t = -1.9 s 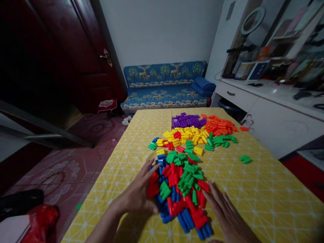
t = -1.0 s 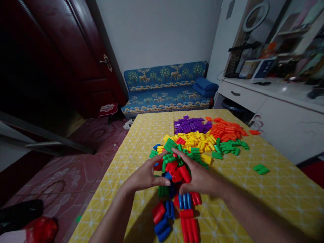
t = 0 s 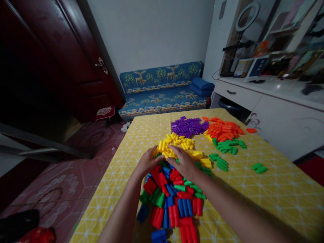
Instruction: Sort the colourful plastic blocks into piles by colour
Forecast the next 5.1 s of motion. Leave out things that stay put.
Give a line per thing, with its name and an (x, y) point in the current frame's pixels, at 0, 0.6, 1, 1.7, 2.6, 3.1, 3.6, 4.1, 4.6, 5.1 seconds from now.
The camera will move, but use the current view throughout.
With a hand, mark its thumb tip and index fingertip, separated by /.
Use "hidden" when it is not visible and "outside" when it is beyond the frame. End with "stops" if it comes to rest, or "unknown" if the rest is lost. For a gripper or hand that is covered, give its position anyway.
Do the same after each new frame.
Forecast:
pile of mixed-colour plastic blocks: (172, 192) (172, 192) (182, 191) (180, 185) (180, 185) (180, 185) (176, 185) (177, 185) (173, 182) (171, 189)
bunch of green plastic blocks: (227, 147) (225, 148) (199, 161) (199, 173) (199, 173) (199, 173) hidden hidden hidden hidden
pile of orange plastic blocks: (223, 129) (223, 129) (223, 129) (223, 129) (219, 129) (208, 150) (185, 160) (179, 171) (171, 168) (172, 162)
green plastic block: (259, 168) (247, 165) hidden hidden hidden hidden hidden hidden hidden hidden
left hand: (165, 155)/(160, 145) (171, 167)/(167, 157) (171, 167)/(167, 156) (170, 168)/(168, 157) (170, 168)/(168, 157) (171, 168)/(168, 157) (165, 166)/(158, 153) (160, 164)/(156, 155) (150, 163)/(151, 154) (148, 163)/(150, 155)
right hand: (169, 157)/(168, 145) (235, 145)/(235, 140) (200, 161)/(197, 152) (249, 135)/(246, 129) (228, 121)/(227, 121) (205, 142)/(203, 135) (173, 158)/(171, 148) (210, 169)/(203, 157) (178, 169)/(181, 153) (191, 134)/(192, 129)

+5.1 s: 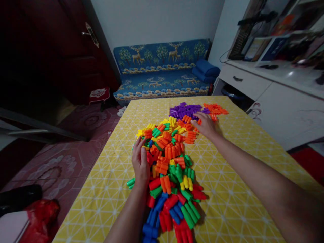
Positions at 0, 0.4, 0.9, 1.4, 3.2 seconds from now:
pile of mixed-colour plastic blocks: (166, 172) (164, 173) (158, 168) stops
pile of purple plastic blocks: (186, 111) (186, 111) (190, 112) (190, 119) (193, 133)
left hand: (144, 148)/(147, 140) (150, 147)/(152, 141) (187, 123)/(185, 111) (187, 133)/(186, 132) (183, 114)/(181, 108)
right hand: (191, 121)/(192, 115) (189, 134)/(187, 129) (193, 115)/(191, 112) (195, 124)/(188, 128) (207, 105)/(207, 106)

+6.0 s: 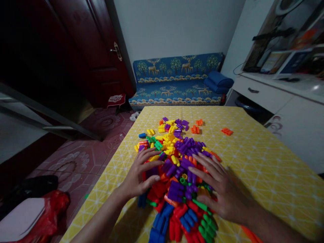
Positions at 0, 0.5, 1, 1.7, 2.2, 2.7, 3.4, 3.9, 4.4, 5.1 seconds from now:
pile of mixed-colour plastic blocks: (177, 177) (177, 174) (170, 172) (171, 177) (165, 166) (170, 162) (168, 169) (171, 178) (154, 171) (154, 170)
pile of purple plastic blocks: (187, 159) (189, 152) hidden hidden hidden hidden hidden hidden hidden hidden
left hand: (160, 177)/(165, 163) (147, 151)/(143, 142) (148, 136)/(157, 133) (150, 167)/(144, 152) (163, 150)/(163, 142) (157, 124)/(155, 121) (155, 150)/(158, 137) (133, 177)/(128, 161) (133, 140)/(138, 135) (133, 141)/(138, 136)
right hand: (198, 194)/(190, 169) (214, 168)/(217, 153) (160, 140)/(161, 127) (192, 204)/(202, 174) (182, 162)/(179, 138) unknown

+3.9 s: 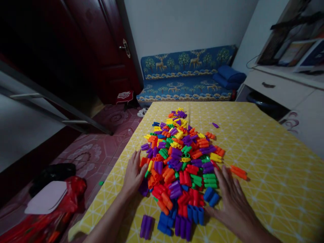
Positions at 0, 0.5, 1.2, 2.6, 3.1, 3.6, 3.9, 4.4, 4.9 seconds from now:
pile of mixed-colour plastic blocks: (180, 167) (163, 160) (163, 159) (162, 152) (163, 161) (162, 167) (164, 169) (159, 156) (158, 152)
left hand: (146, 164)/(140, 150) (145, 132)/(148, 128) (145, 133)/(148, 129) (143, 133)/(147, 130) (143, 133)/(147, 130) (140, 133)/(146, 131) (138, 150)/(138, 141) (175, 214)/(181, 190) (170, 155)/(176, 139)
right hand: (204, 202)/(216, 170) (166, 163)/(172, 137) (220, 142)/(223, 134) (178, 112)/(180, 110) (192, 149)/(192, 136) (169, 148)/(174, 136) (187, 191)/(190, 161) (181, 194)/(184, 166) (180, 144)/(176, 134)

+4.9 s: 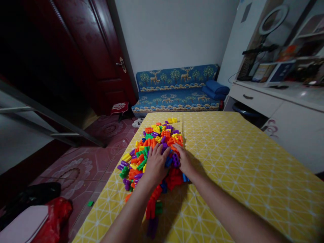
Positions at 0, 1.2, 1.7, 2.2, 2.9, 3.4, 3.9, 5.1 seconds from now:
pile of mixed-colour plastic blocks: (154, 162) (155, 166) (157, 167) (169, 169) (185, 171) (190, 171) (186, 167) (188, 166)
right hand: (175, 153)/(171, 143) (172, 147)/(171, 140) (178, 156)/(179, 144) (183, 152)/(184, 142) (198, 146)/(194, 142) (206, 145)/(202, 144) (208, 145)/(202, 147) (210, 145)/(203, 147)

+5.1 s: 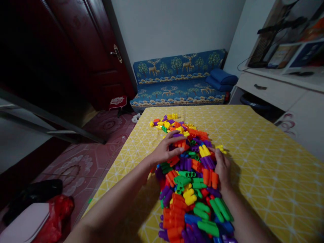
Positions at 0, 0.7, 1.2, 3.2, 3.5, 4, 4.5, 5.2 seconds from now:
pile of mixed-colour plastic blocks: (190, 175) (188, 167) (187, 163) (189, 178) (191, 196) (189, 177) (187, 176) (183, 177)
left hand: (185, 150)/(189, 139) (165, 121)/(164, 118) (176, 134)/(176, 128) (174, 137)/(174, 133) (154, 235)/(159, 187) outside/(202, 226) (161, 155)/(159, 144) (158, 188)/(155, 164)

